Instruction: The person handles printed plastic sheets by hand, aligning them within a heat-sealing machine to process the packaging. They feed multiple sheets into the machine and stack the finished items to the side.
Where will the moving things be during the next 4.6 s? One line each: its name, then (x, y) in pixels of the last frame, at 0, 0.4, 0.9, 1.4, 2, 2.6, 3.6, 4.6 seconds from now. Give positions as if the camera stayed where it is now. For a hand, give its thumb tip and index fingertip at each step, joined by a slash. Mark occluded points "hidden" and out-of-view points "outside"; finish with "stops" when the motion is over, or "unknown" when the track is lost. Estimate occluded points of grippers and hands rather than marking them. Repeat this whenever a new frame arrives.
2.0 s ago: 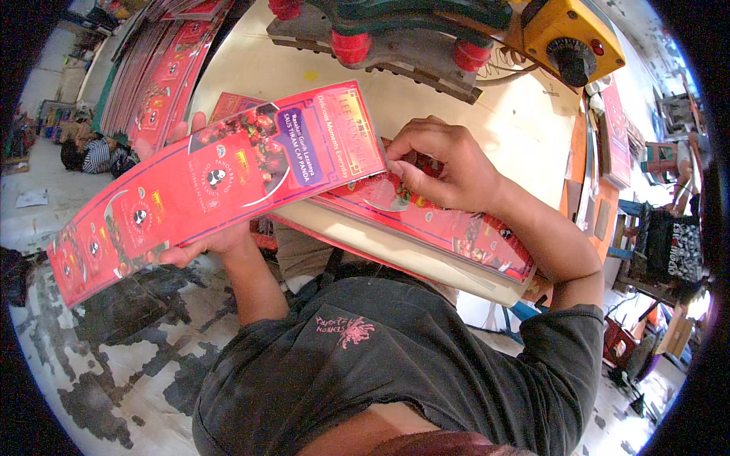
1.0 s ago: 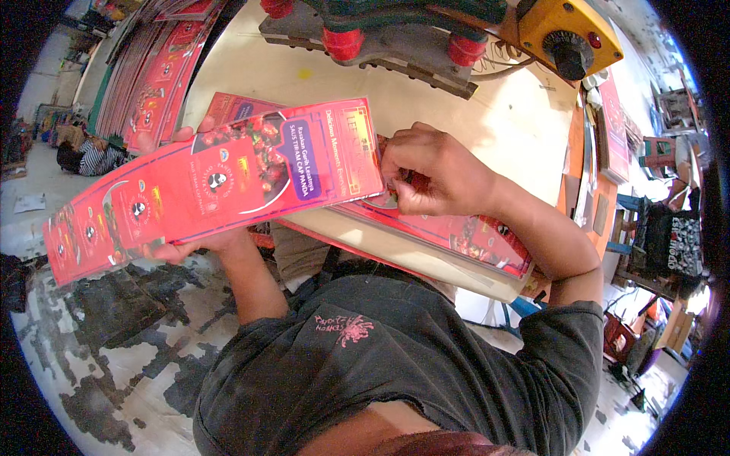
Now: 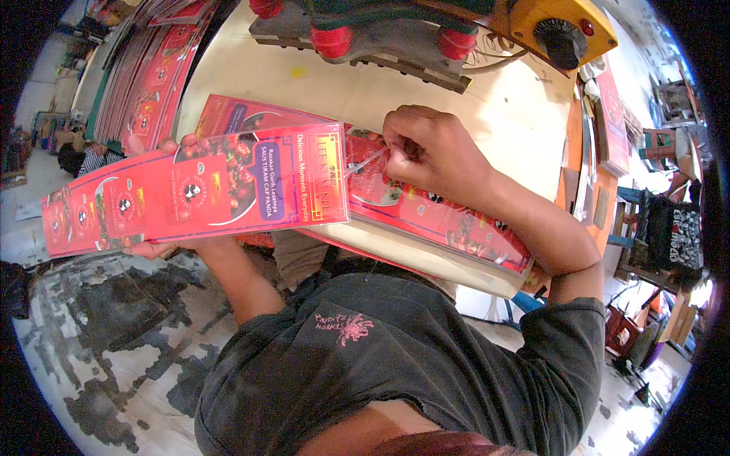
long red printed plastic sheet: (194, 192) (193, 189) (195, 191) (196, 194) (153, 206) (176, 194) (171, 242) (143, 233)
left hand: (128, 257)/(142, 142) (129, 255)/(138, 146) (129, 273)/(128, 150) (130, 269)/(128, 151) (105, 284)/(97, 187) (136, 296)/(99, 178) (130, 306)/(100, 194) (119, 311)/(77, 230)
right hand: (401, 155)/(406, 143) (396, 155)/(398, 140) (373, 188)/(366, 160) (387, 183)/(386, 171) (389, 163)/(389, 151) (389, 197)/(380, 180) (383, 189)/(375, 180) (374, 195)/(368, 180)

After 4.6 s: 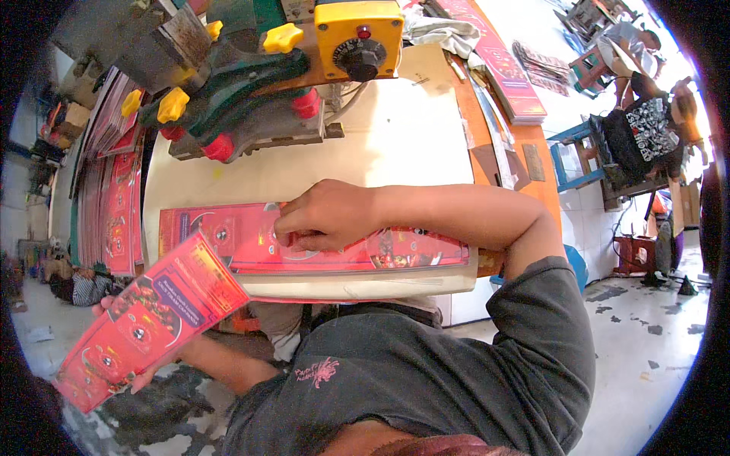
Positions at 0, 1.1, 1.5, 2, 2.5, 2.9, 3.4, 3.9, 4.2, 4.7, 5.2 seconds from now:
long red printed plastic sheet: (143, 327) (159, 314) (161, 299) (163, 283) (173, 272) (170, 253) (173, 247) (176, 247) (178, 247) (180, 245) (183, 244)
left hand: (139, 394)/(90, 329) (142, 366)/(118, 292) (141, 343)/(137, 268) (150, 323)/(157, 251) (148, 301)/(163, 240) (146, 288)/(165, 219) (141, 274)/(170, 211) (142, 271)/(169, 209) (142, 269)/(170, 207) (139, 260)/(176, 204) (141, 272)/(167, 208)
right hand: (305, 250)/(296, 240) (302, 244)/(297, 234) (305, 243)/(298, 233) (307, 240)/(299, 234) (309, 239)/(301, 231) (308, 236)/(299, 230) stops

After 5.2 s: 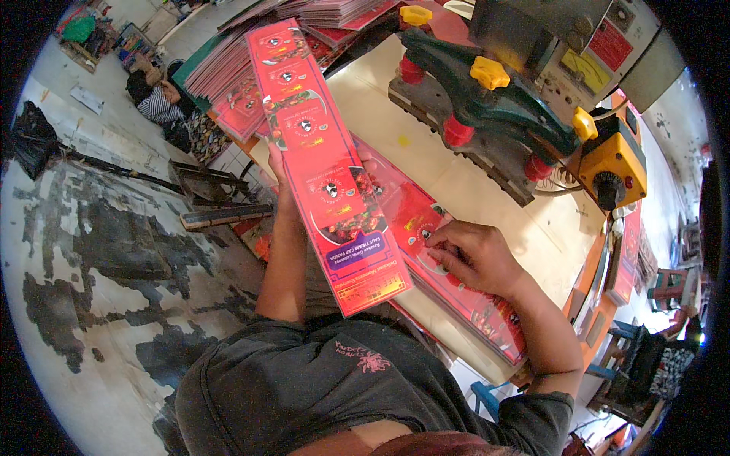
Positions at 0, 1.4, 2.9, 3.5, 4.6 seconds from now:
long red printed plastic sheet: (318, 162) (319, 161) (297, 173) (297, 174) (308, 176)
left hand: (253, 147)/(331, 121) (259, 145)/(321, 119) (239, 133)/(300, 102) (232, 153)/(301, 109) (240, 155)/(318, 118)

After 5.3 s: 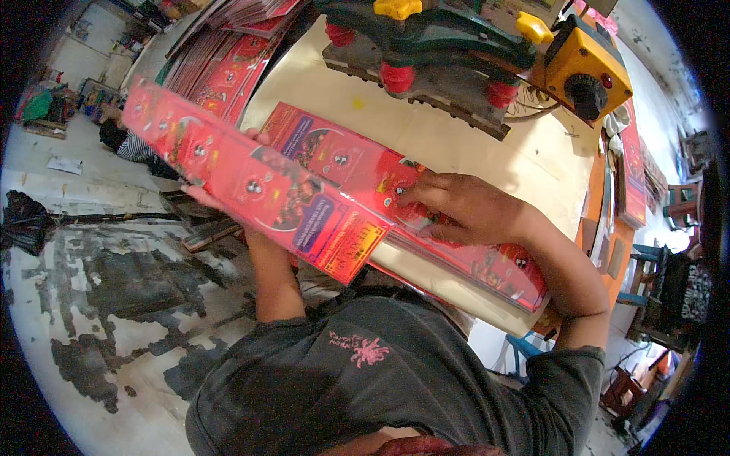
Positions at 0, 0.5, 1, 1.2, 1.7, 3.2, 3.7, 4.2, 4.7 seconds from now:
long red printed plastic sheet: (245, 182) (189, 176) (142, 165) (149, 171) (292, 215) (408, 207) (418, 212) stops
stack of long red printed plastic sheets: (390, 194) (390, 194) (390, 194) (390, 194) (390, 194) (390, 194) (390, 194) (390, 194) (418, 212)
left hand: (187, 196)/(223, 127) (162, 179)/(173, 159) (158, 189)/(168, 179) (158, 191)/(170, 183) (218, 191)/(211, 195) (409, 183)/(406, 151) (306, 126)/(303, 112) (239, 130)/(223, 123) (272, 126)/(255, 115)
right hand: (428, 232)/(409, 202) (430, 234)/(409, 204) (435, 240)/(407, 205) (438, 240)/(403, 203) (455, 248)/(415, 215) (498, 257)/(480, 212) (559, 244)/(563, 218) (556, 285)/(569, 265) (560, 291)/(573, 266)

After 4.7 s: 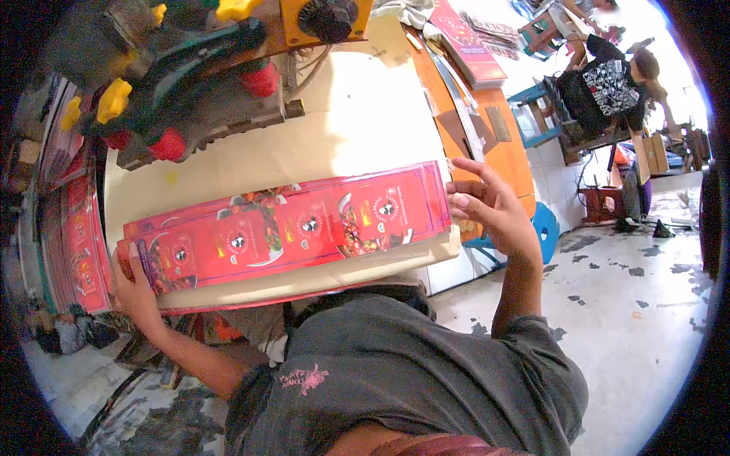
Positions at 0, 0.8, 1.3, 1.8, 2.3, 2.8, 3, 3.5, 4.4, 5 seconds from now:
stack of long red printed plastic sheets: (281, 233) (283, 231) (268, 196) (282, 196) (284, 196) (293, 193) (291, 193) (283, 199) (295, 189) (271, 197)
left hand: (134, 250)/(118, 250) (141, 248)/(125, 244) (121, 274)/(112, 267) (94, 289)/(104, 265) (98, 274)/(109, 260) (97, 272)/(103, 246) (98, 275)/(102, 248) (101, 276)/(103, 250) (99, 270)/(105, 248) (99, 269)/(108, 246)
right hand: (459, 197)/(457, 164) (443, 199)/(436, 172) (457, 147)/(464, 105) (450, 155)/(446, 133) (446, 148)/(435, 131) (448, 158)/(430, 113) (455, 149)/(427, 121) (454, 144)/(433, 118) (456, 149)/(446, 128) (482, 144)/(443, 106)

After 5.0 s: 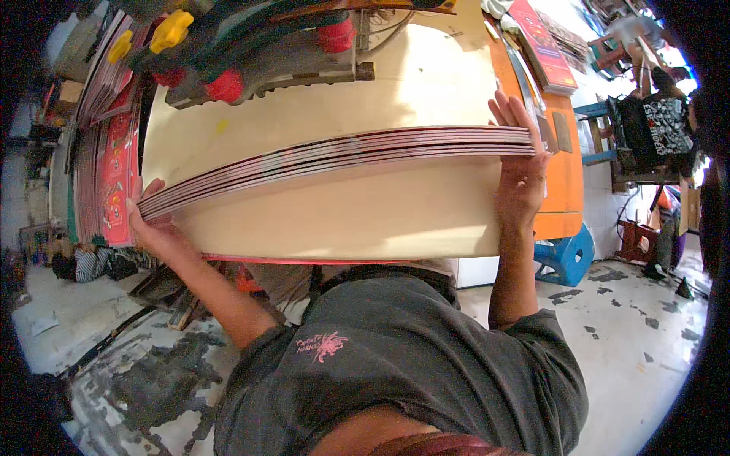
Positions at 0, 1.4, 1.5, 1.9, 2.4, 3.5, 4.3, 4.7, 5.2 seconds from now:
stack of long red printed plastic sheets: (333, 154) (333, 150) (332, 161) (326, 165) (325, 170) (329, 171) (319, 166) stops
left hand: (130, 204)/(143, 182) (155, 201)/(151, 193) (152, 196)/(153, 191) (162, 187)/(162, 191) (151, 197)/(149, 191) (150, 209)/(152, 196) (131, 222)/(160, 192) (135, 218)/(160, 200) (134, 214)/(156, 188)
right hand: (550, 148)/(516, 100) (494, 154)/(495, 134) (496, 150)/(492, 133) (485, 138)/(478, 124) (495, 137)/(485, 123) (498, 134)/(497, 110) (508, 127)/(504, 110) (508, 130)/(503, 113) (500, 132)/(496, 114)

